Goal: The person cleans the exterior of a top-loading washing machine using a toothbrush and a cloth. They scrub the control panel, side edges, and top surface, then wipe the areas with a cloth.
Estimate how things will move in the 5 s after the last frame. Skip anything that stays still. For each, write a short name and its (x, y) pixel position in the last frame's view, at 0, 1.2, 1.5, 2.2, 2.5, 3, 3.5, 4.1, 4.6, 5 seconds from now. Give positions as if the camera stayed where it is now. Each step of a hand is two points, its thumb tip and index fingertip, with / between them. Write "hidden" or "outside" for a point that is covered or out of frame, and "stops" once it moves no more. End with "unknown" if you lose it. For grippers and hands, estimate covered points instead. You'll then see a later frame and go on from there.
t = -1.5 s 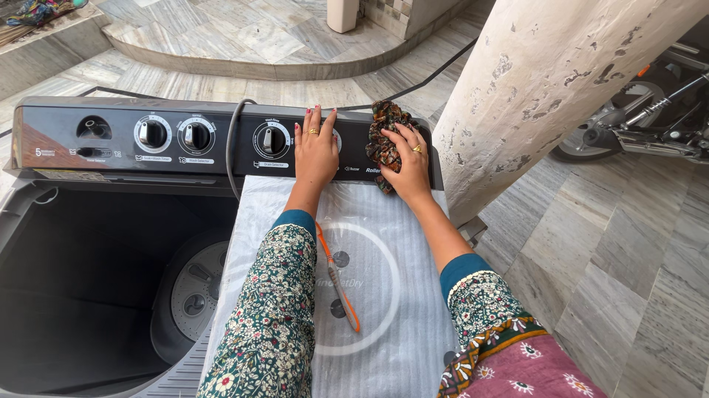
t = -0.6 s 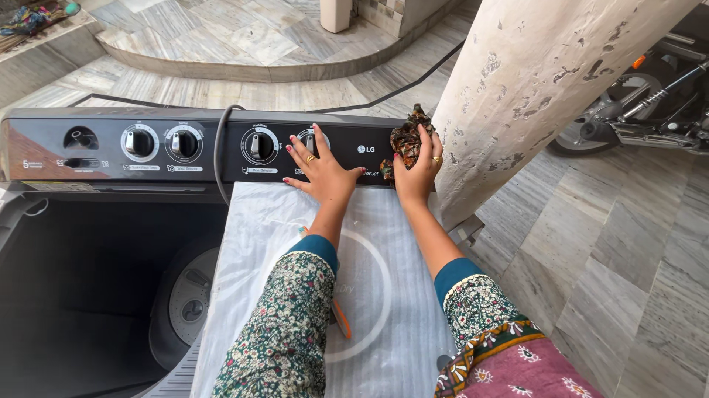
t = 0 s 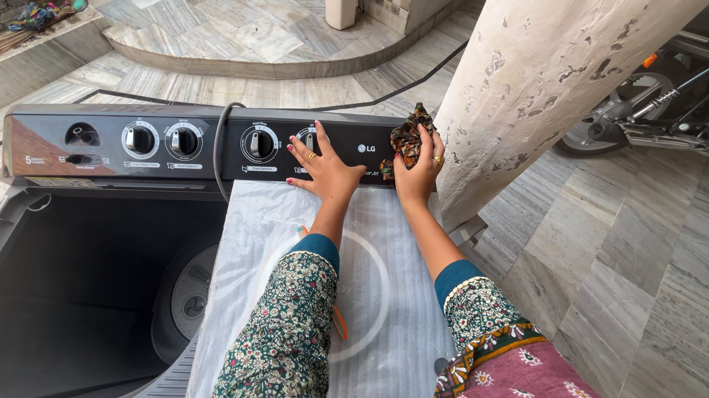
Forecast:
dark patterned cloth: (409, 139) (407, 139) (406, 138) (405, 138) (403, 138) (391, 137) (378, 163) (370, 199) (368, 192) (398, 159)
left hand: (368, 170)/(316, 121) (367, 170)/(318, 125) (365, 169)/(317, 125) (370, 170)/(320, 130) (367, 169)/(319, 133) (367, 170)/(317, 137) (355, 154)/(327, 138) (328, 169)/(317, 139) (320, 177)/(314, 145) (322, 173)/(317, 142)
right hand: (398, 156)/(419, 126) (397, 157)/(418, 128) (397, 157)/(417, 128) (395, 155)/(416, 125) (387, 147)/(411, 125) (378, 163)/(383, 136) (366, 202)/(363, 175) (358, 228)/(359, 203) (358, 222)/(361, 195) (390, 167)/(405, 141)

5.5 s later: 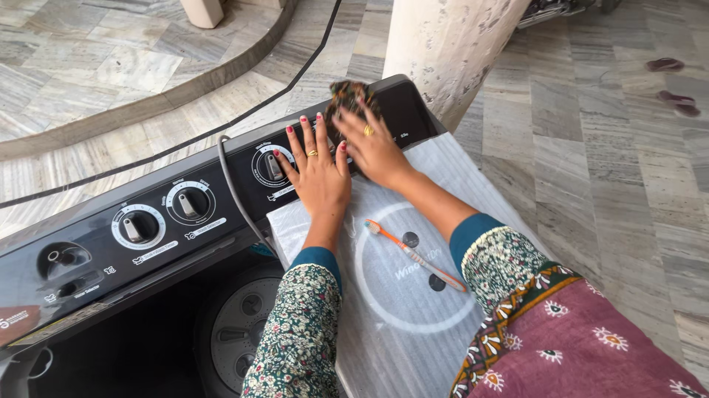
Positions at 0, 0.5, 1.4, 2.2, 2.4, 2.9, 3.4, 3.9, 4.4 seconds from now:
dark patterned cloth: (350, 105) (405, 126) (428, 121) (366, 155) (374, 157) (433, 111) (458, 162) (518, 241) (354, 110)
left hand: (342, 144)/(317, 116) (341, 148)/(320, 115) (339, 146)/(320, 115) (330, 135)/(324, 114) (335, 138)/(326, 118) (336, 139)/(324, 117) (334, 144)/(320, 122) (352, 195)/(333, 163) (340, 192)/(322, 162)
right hand: (346, 148)/(335, 118) (409, 160)/(399, 144) (424, 127)/(437, 110) (358, 167)/(357, 136) (367, 165)/(360, 127) (438, 96)/(438, 99) (464, 154)/(468, 144) (508, 225)/(519, 219) (352, 117)/(365, 73)

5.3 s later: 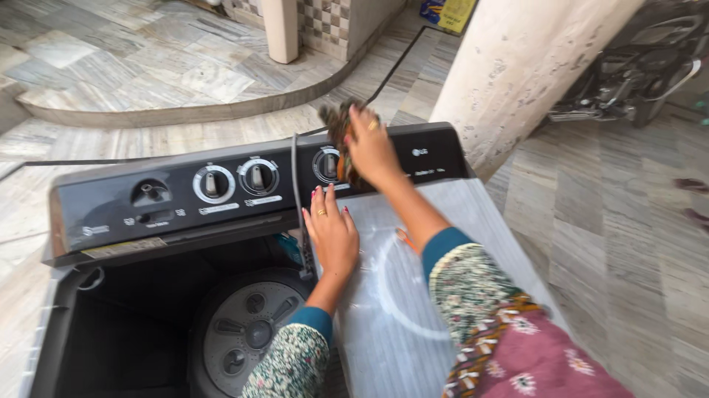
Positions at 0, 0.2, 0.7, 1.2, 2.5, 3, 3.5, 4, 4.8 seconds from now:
dark patterned cloth: (341, 133) (338, 150) (354, 194) (290, 142) (315, 206) (361, 209) (397, 195) (440, 172) (491, 239)
left hand: (345, 211)/(330, 188) (328, 209)/(306, 189) (315, 208)/(294, 198) (304, 205)/(289, 195) (313, 216)/(290, 203) (333, 217)/(315, 200) (341, 219)/(329, 202) (343, 218)/(330, 202) (357, 211)/(342, 195)
right hand: (346, 136)/(352, 105) (344, 162)/(347, 133) (347, 209)/(348, 188) (296, 156)/(299, 121) (319, 228)/(315, 219) (373, 211)/(362, 202) (416, 196)/(399, 183) (462, 180)/(453, 161) (500, 234)/(488, 224)

